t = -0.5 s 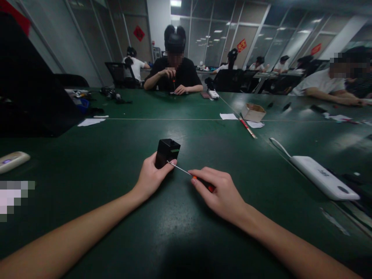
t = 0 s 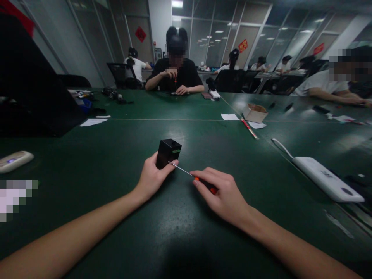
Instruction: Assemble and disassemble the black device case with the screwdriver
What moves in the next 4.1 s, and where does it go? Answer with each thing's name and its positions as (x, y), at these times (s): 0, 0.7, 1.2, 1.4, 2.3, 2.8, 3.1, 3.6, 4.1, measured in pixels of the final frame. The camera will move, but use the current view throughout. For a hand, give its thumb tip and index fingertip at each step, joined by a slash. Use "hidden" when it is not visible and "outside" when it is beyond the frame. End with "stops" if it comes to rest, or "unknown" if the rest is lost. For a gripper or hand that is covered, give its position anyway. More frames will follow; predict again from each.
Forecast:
orange and black screwdriver: (196, 178) (196, 178) (195, 180) (194, 180) (190, 174) (196, 177) (198, 178) (205, 171) (209, 170)
black device case with green circuit board: (169, 153) (169, 152) (169, 153) (168, 152) (169, 154) (169, 154) (170, 155) (178, 163) (183, 170)
left hand: (178, 161)/(173, 158) (177, 161)/(172, 159) (177, 161)/(171, 160) (177, 160)/(171, 159) (178, 162)/(173, 160) (178, 162)/(173, 159) (179, 162)/(173, 159) (183, 171)/(181, 159) (183, 181)/(178, 163)
right hand: (196, 182)/(187, 174) (196, 181)/(188, 174) (194, 178)/(186, 175) (194, 178)/(185, 175) (199, 185)/(189, 172) (197, 181)/(190, 174) (195, 182)/(190, 171) (191, 182)/(193, 167) (198, 183)/(196, 165)

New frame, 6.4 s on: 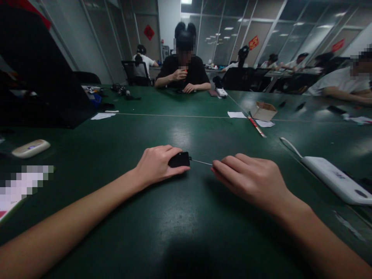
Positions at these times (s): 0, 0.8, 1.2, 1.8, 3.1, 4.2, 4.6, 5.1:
right hand: (217, 170)/(217, 166) (216, 169)/(216, 166) (217, 171)/(212, 168) (206, 166)/(204, 169) (212, 166)/(209, 168) (213, 168)/(210, 169) (207, 166)/(205, 169) (213, 168)/(210, 166)

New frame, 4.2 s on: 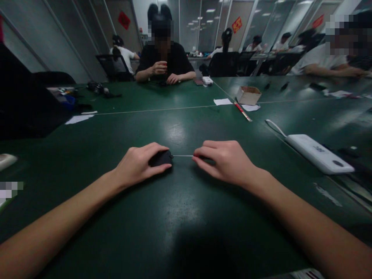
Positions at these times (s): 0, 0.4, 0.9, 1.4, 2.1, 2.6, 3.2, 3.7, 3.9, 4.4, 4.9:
orange and black screwdriver: (194, 157) (191, 158) (193, 155) (188, 160) (185, 162) (182, 161) (190, 160) (194, 160) (196, 160) (181, 162) (179, 163)
black device case with green circuit board: (160, 159) (159, 158) (160, 160) (161, 162) (166, 169) (163, 172) (165, 170) (166, 173) stops
left hand: (168, 167)/(168, 151) (166, 167)/(168, 149) (168, 169)/(168, 151) (169, 171)/(170, 153) (175, 179)/(178, 159) (165, 180)/(170, 159) (161, 172)/(165, 157) (163, 176)/(167, 162) (164, 177)/(168, 163) (166, 179)/(169, 163) (167, 180)/(170, 163)
right hand: (196, 159)/(195, 160) (192, 157)/(190, 160) (196, 158)/(195, 156) (189, 158)/(188, 162) (187, 165)/(184, 162) (188, 165)/(183, 161) (196, 164)/(191, 160) (200, 163)/(193, 161) (200, 163)/(194, 161) (188, 167)/(181, 162) (183, 164)/(173, 164)

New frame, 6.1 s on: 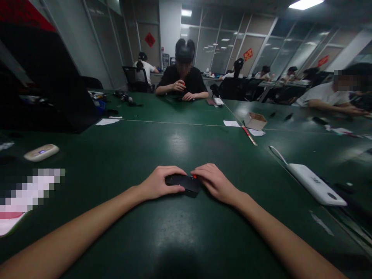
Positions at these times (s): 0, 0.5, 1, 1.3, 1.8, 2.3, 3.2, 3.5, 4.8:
orange and black screwdriver: (194, 176) (200, 172) (210, 165) (210, 165) (226, 177) stops
black device case with green circuit board: (184, 185) (184, 185) (184, 185) (184, 185) (183, 184) (192, 165) (196, 163) (193, 159) (188, 159)
flat black case cover: (184, 181) (177, 160) (166, 151) (166, 151) (170, 152) (172, 155) (175, 157) (177, 158) (186, 159)
left hand: (185, 190)/(188, 176) (174, 163)/(177, 162) (167, 152)/(173, 153) (168, 153)/(172, 150) (171, 155)/(168, 154) (171, 156)/(175, 155) (176, 162)/(183, 157) (178, 163)/(184, 157) (185, 169)/(183, 156)
right hand: (202, 179)/(191, 175) (204, 176)/(196, 170) (213, 170)/(208, 164) (211, 169)/(209, 164) (189, 199)/(191, 180) (201, 164)/(195, 159) (199, 155)/(188, 153) (197, 153)/(192, 150) (187, 159)/(193, 146)

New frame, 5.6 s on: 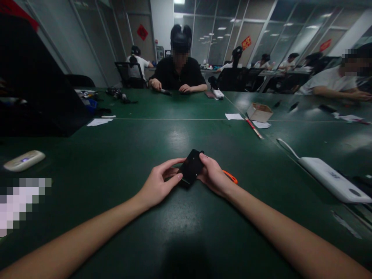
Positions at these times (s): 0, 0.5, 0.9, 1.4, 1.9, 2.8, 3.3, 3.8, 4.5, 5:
orange and black screwdriver: (228, 176) (228, 176) (228, 176) (228, 176) (228, 176) (199, 168) (200, 170) (199, 170) (204, 175) (206, 177)
black device case with green circuit board: (191, 168) (192, 162) (185, 165) (174, 176) (176, 162) (164, 154) (166, 155) (166, 155) (171, 158) (173, 158)
flat black case cover: (191, 167) (192, 162) (185, 165) (173, 176) (176, 162) (164, 154) (166, 155) (166, 155) (171, 158) (173, 158)
left hand: (186, 174)/(187, 160) (183, 165)/(184, 157) (171, 158)/(174, 154) (161, 154)/(170, 151) (184, 173)/(184, 160) (172, 154)/(167, 153) (174, 156)/(169, 154) (175, 157)/(170, 155) (177, 162)/(171, 160) (178, 162)/(173, 159)
right hand: (196, 155)/(191, 157) (204, 151)/(198, 152) (196, 157)/(190, 155) (181, 183)/(177, 178) (180, 178)/(173, 171) (203, 175)/(197, 173) (201, 177)/(196, 175) (201, 178)/(196, 176) (201, 183)/(194, 184) (202, 186)/(196, 175)

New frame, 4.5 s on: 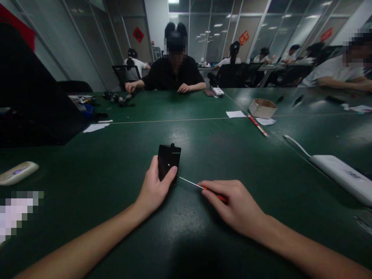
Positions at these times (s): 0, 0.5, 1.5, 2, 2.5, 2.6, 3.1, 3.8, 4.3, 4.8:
orange and black screwdriver: (205, 188) (207, 190) (203, 184) (202, 184) (208, 180) (208, 181) (203, 187) (204, 187) (204, 190) (206, 189)
flat black case cover: (169, 164) (171, 164) (168, 159) (168, 160) (170, 164) (172, 165) (175, 165) stops
left hand: (176, 168)/(170, 165) (177, 168)/(172, 165) (177, 165)/(171, 160) (175, 164)/(171, 162) (173, 162)/(172, 163) (175, 164)/(174, 165) (178, 167)/(175, 166) (180, 168)/(176, 163) stops
right hand: (204, 192)/(195, 192) (205, 194)/(197, 182) (206, 187)/(201, 178) (207, 189)/(200, 179) (209, 184)/(203, 176) (209, 185)/(202, 176) (204, 189)/(196, 181) (204, 188)/(198, 181) (203, 186)/(196, 184) (208, 192)/(199, 183)

